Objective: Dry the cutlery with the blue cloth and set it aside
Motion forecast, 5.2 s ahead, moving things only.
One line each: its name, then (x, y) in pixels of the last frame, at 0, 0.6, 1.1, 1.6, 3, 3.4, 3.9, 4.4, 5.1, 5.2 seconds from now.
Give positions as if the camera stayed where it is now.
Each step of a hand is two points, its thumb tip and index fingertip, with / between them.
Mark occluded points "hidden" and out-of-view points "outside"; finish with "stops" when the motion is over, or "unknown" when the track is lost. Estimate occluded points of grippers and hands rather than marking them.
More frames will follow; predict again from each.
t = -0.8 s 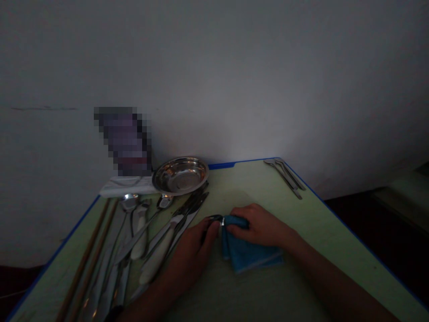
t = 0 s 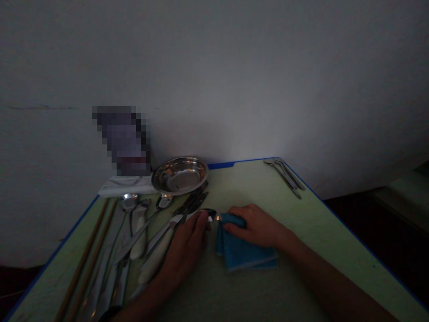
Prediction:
blue cloth: (244, 248) (252, 245) (253, 245) (243, 194) (256, 208) (250, 210) (244, 214) (252, 206) (246, 214) (247, 215)
white-handled fork: (219, 217) (220, 216) (214, 192) (208, 167) (216, 183) (211, 181) (207, 182) (213, 178) (207, 180) (207, 181)
right hand: (224, 228)/(227, 225) (229, 222)/(238, 229) (228, 214)/(229, 223) (213, 176)/(219, 182) (228, 192)/(222, 191) (219, 199)/(211, 192) (211, 196)/(206, 193) (224, 192)/(221, 187) (211, 195)/(202, 185) (211, 196)/(202, 185)

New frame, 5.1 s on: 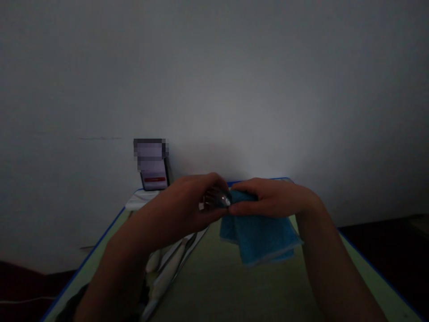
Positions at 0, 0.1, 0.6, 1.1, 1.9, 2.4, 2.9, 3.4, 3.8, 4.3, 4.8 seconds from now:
blue cloth: (260, 233) (261, 233) (261, 234) (262, 235) (265, 228) (266, 229) (266, 230) (268, 227) (262, 231) (259, 234) (265, 225)
white-handled fork: (227, 200) (227, 201) (229, 201) (229, 202) (231, 195) (231, 196) (231, 197) (229, 196) (231, 203) (223, 208) (223, 199)
left hand: (228, 211)/(228, 198) (229, 211)/(229, 198) (229, 212)/(229, 198) (229, 211)/(230, 198) (215, 206)/(215, 188) (213, 204)/(214, 189) (214, 204)/(215, 189) (211, 206)/(210, 192) (218, 212)/(214, 196) (226, 215)/(219, 206) (211, 198)/(209, 213)
right hand: (231, 214)/(222, 204) (231, 214)/(222, 205) (231, 215)/(222, 205) (232, 214)/(223, 207) (237, 210)/(234, 209) (239, 209)/(236, 209) (239, 210)/(235, 209) (242, 210)/(237, 208) (238, 216)/(233, 212) (233, 218)/(227, 214) (238, 210)/(235, 208)

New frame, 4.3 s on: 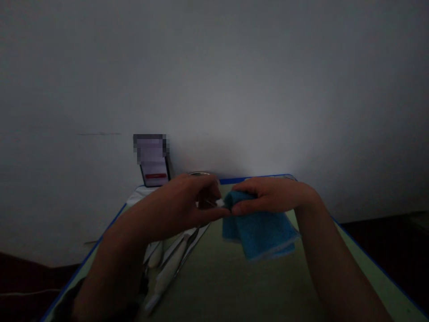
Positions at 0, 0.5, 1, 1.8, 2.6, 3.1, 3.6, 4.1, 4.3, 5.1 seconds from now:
blue cloth: (259, 230) (266, 221) (260, 232) (250, 218) hidden hidden (240, 172) (231, 166) (227, 175) (231, 173)
white-handled fork: (223, 204) (223, 196) (227, 203) (213, 174) (209, 163) (217, 176) (215, 173) (215, 176) (214, 178) (213, 186)
left hand: (227, 211)/(220, 202) (212, 194)/(210, 209) (219, 208)/(223, 201) (212, 172)/(214, 168) (217, 166)/(214, 162) (226, 175)/(218, 179) (224, 174)/(218, 175) (222, 204)/(224, 210) (212, 189)/(211, 198) (220, 195)/(226, 201)
right hand: (233, 214)/(227, 210) (239, 207)/(235, 205) (233, 218)/(227, 210) (227, 187)/(225, 195) unknown

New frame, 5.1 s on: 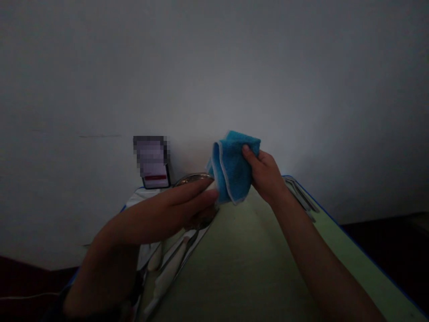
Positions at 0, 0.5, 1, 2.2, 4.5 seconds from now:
blue cloth: (230, 174) (232, 172) (232, 173) (235, 159) (229, 169)
white-handled fork: (212, 188) (215, 190) (214, 191) (225, 184) hidden
left hand: (218, 197)/(224, 203) (222, 198)/(223, 210) (222, 199)/(220, 213) (234, 187)/(231, 198) (225, 197)/(232, 199)

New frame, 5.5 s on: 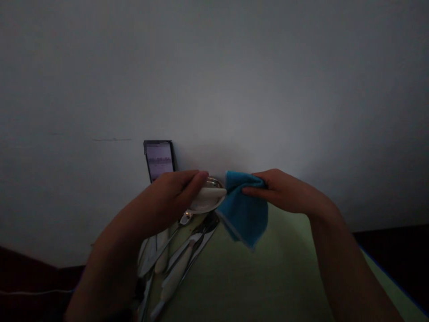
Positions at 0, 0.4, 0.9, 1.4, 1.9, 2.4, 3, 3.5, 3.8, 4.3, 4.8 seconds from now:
blue cloth: (245, 207) (262, 229) (249, 213) (251, 225) (249, 213) (258, 202) (262, 213) (246, 210) (243, 208) (244, 226) (234, 177)
white-handled fork: (218, 192) (225, 200) (220, 202) (222, 199) (221, 196) (210, 201) (216, 207) (224, 193) (223, 190) (218, 196) (219, 187)
left hand: (211, 179)/(203, 199) (232, 184)/(226, 202) (221, 183)/(220, 199) (226, 178)/(223, 198) (222, 177)/(218, 198) (210, 179)/(206, 197) (222, 188)/(219, 203) (229, 179)/(223, 193) (224, 170)/(219, 188) (226, 176)/(218, 194) (221, 183)/(211, 209)
right hand: (245, 191)/(246, 199) (232, 210)/(223, 206) (246, 189)/(243, 176) (232, 194)/(219, 193) (239, 184)/(240, 185) (250, 175)/(249, 176) (244, 186)/(241, 188) (230, 182)/(229, 188) (235, 204)/(230, 198) (227, 212)/(230, 215) (244, 159)/(242, 173)

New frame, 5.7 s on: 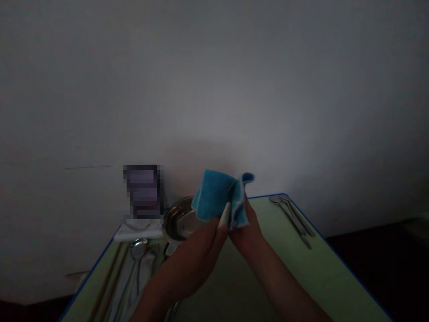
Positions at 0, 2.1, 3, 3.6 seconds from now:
blue cloth: hidden (214, 203) (226, 193) (209, 201)
white-handled fork: (225, 214) (213, 226) (210, 217) (221, 229)
left hand: (227, 231)/(230, 237) (219, 238)/(214, 253) (210, 233)/(210, 241) (223, 244)/(223, 252)

